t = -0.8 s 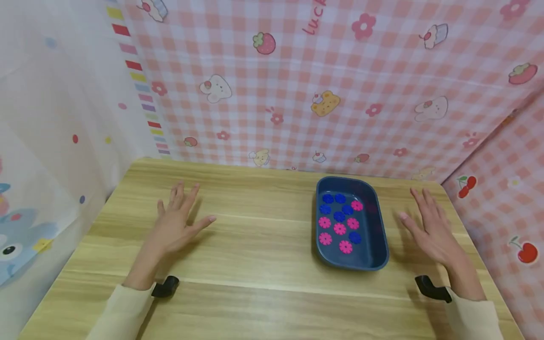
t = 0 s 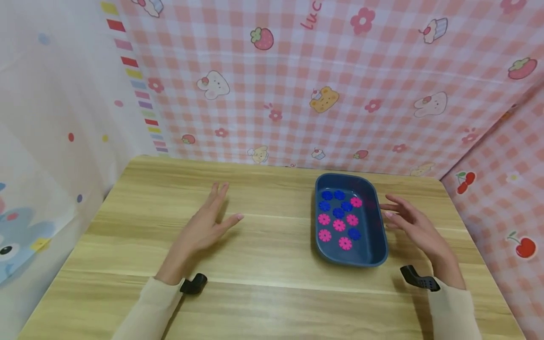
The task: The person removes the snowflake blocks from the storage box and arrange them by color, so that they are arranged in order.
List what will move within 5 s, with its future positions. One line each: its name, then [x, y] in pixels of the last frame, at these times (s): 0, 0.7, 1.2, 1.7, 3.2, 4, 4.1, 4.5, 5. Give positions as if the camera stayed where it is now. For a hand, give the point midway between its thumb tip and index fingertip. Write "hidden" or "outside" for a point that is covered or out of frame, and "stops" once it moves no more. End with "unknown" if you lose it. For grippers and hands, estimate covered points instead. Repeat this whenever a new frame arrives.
left hand: [235, 197] [256, 190] [278, 184] [300, 186] [340, 187] [346, 204] [345, 206] [338, 207] [333, 209]
right hand: [379, 202] [373, 208] stops

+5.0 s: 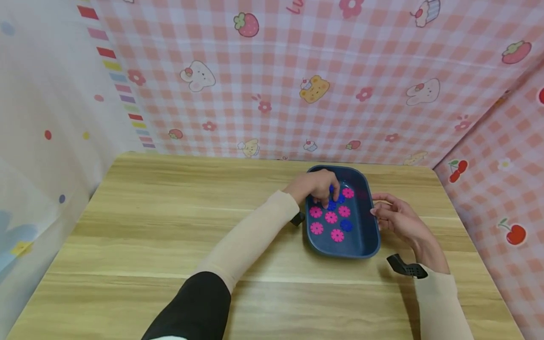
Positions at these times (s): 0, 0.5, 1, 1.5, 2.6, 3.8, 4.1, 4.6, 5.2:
blue snowflake block: [332, 205] [333, 205] [340, 200] [342, 179] [296, 182] [252, 196] [249, 199] stops
left hand: [326, 202] [327, 202] [334, 196] [335, 178] [291, 180] [250, 192] [248, 195] [245, 194] [250, 187]

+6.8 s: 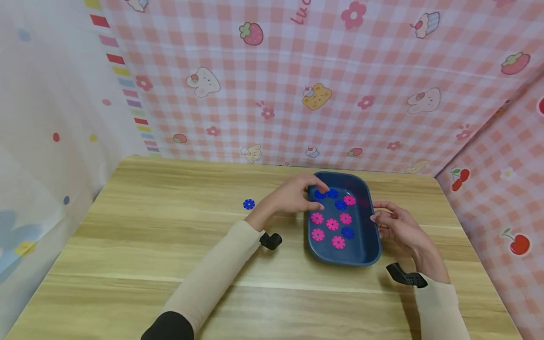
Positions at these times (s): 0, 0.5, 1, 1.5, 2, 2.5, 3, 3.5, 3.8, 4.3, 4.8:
blue snowflake block: [317, 204] [317, 204] [317, 204] [318, 205] [319, 207] [319, 209] [326, 205] [334, 194] [327, 186] [303, 184] [276, 182]
left hand: [322, 198] [322, 203] [318, 202] [319, 202] [318, 201] [316, 205] [323, 202] [328, 193] [321, 186] [298, 183] [272, 181]

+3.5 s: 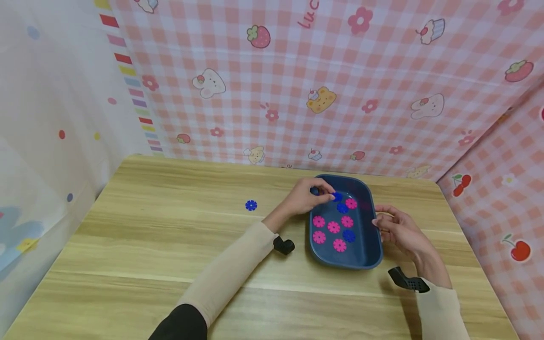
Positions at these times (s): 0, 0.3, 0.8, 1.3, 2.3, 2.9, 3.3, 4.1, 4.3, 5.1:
blue snowflake block: [337, 196] [330, 189] [307, 186] [280, 183] [241, 201] stops
left hand: [330, 195] [324, 188] [301, 185] [275, 183] [238, 198] [236, 202] [235, 201] [266, 196] [279, 196] [331, 192]

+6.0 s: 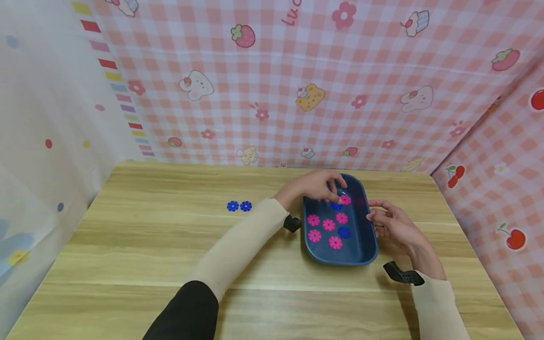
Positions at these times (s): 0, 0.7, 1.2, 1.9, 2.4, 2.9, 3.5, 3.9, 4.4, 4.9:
blue snowflake block: [337, 205] [337, 205] [336, 204] [337, 203] [344, 193] [335, 176] [319, 183] [302, 186] [273, 186] [245, 186]
left hand: [338, 194] [331, 202] [331, 204] [329, 200] [337, 190] [329, 175] [313, 181] [297, 184] [269, 184] [243, 185]

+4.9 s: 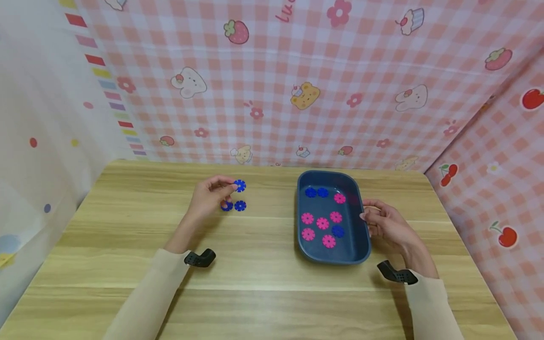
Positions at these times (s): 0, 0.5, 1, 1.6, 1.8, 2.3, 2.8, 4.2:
blue snowflake block: [240, 186] [226, 192] [215, 200] [212, 205] stops
left hand: [237, 184] [223, 192] [213, 198] [210, 203] [209, 203] [209, 203] [210, 200] [259, 193]

